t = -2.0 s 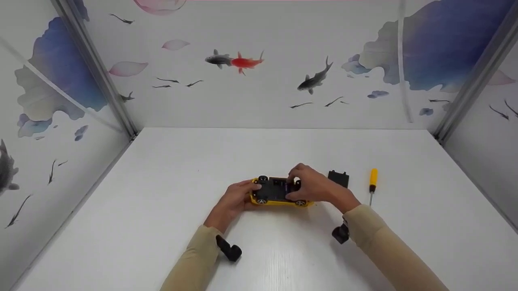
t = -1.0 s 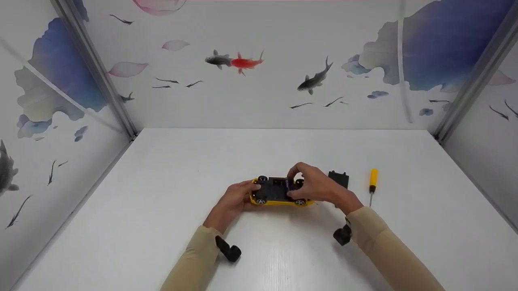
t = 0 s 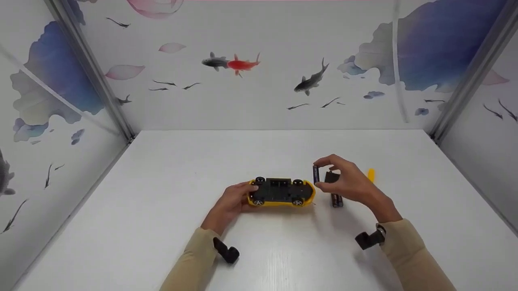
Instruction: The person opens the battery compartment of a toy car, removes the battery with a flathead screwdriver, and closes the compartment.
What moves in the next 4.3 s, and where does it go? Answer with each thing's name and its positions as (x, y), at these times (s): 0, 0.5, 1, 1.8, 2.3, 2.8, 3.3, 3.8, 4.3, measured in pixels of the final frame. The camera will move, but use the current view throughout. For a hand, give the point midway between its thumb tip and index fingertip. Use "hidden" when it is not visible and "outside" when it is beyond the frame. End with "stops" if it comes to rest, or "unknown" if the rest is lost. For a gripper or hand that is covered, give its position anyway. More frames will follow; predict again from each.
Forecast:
yellow toy car: (280, 192) (280, 192) (281, 193) (280, 192) (280, 192) (279, 190) (278, 184) (276, 178) (277, 174)
dark blue AA battery: (316, 175) (334, 176) (346, 184) (346, 196) stops
left hand: (262, 185) (262, 185) (261, 185) (262, 185) (262, 185) (261, 185) (258, 180) (256, 176) (256, 174)
right hand: (319, 176) (336, 177) (346, 186) (346, 199) (346, 199) (343, 192) (330, 183) (316, 185) (309, 182)

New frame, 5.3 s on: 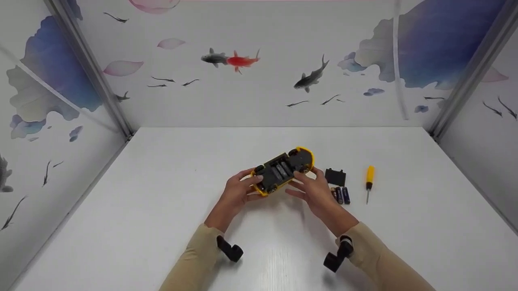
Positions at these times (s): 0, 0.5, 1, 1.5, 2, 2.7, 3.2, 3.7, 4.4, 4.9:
yellow toy car: (282, 171) (288, 171) (290, 172) (288, 181) (285, 191) (284, 194) stops
left hand: (264, 173) (270, 178) (273, 180) (272, 176) (276, 179) (275, 184) stops
right hand: (306, 170) (311, 167) (312, 165) (307, 167) (300, 173) (299, 177) (307, 170) (328, 165) (345, 172) (342, 174)

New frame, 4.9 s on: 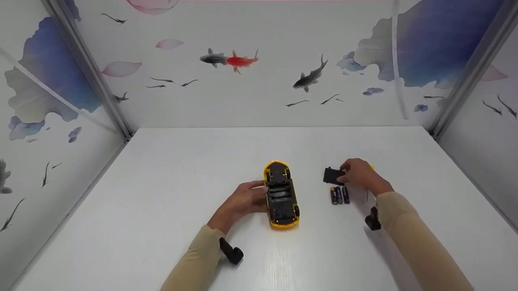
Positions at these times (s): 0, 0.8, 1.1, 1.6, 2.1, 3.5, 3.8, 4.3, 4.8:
black battery cover: (333, 176) (332, 171) (333, 169) (331, 169) (329, 167) (305, 169) (297, 172) (288, 173) (283, 179)
right hand: (341, 174) (343, 167) (344, 164) (341, 164) (339, 161) (317, 161) (309, 164) (300, 165) (295, 171)

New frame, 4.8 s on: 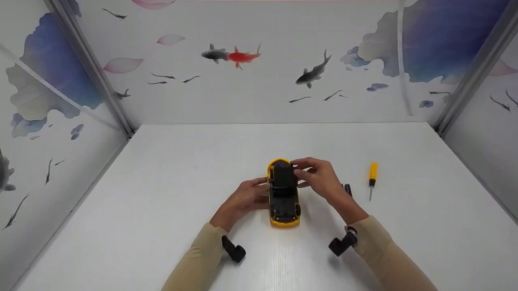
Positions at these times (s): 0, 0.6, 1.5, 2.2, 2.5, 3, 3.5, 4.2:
black battery cover: (285, 176) (284, 183) (283, 188) stops
right hand: (297, 168) (297, 174) (294, 179) stops

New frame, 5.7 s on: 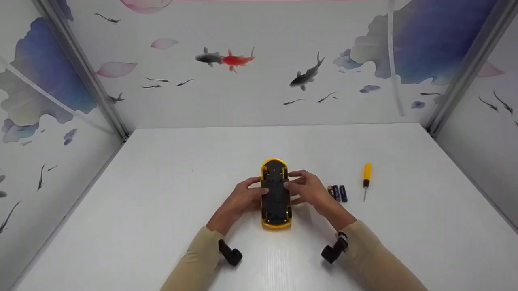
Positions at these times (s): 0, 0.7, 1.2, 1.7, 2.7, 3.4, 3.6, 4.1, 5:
yellow toy car: (276, 194) (274, 195) (274, 190) (275, 186) (272, 183) stops
black battery cover: (276, 191) (274, 191) (274, 187) (275, 183) (275, 180) hidden hidden hidden hidden
left hand: (269, 184) (268, 184) (268, 178) (265, 173) (269, 177) (267, 176) (268, 179) (268, 179) (263, 177)
right hand: (290, 180) (288, 184) (288, 180) (290, 178) (283, 178) (279, 176) (281, 175) (284, 175) (285, 173)

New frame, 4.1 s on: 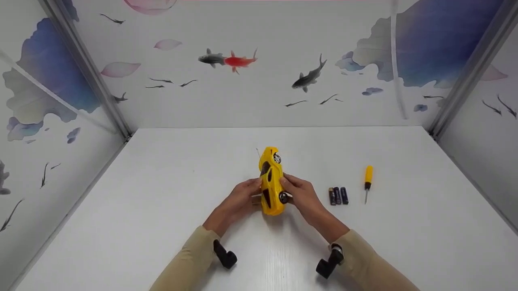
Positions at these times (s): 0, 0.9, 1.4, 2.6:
left hand: (269, 180) (264, 178) (261, 179) (256, 178)

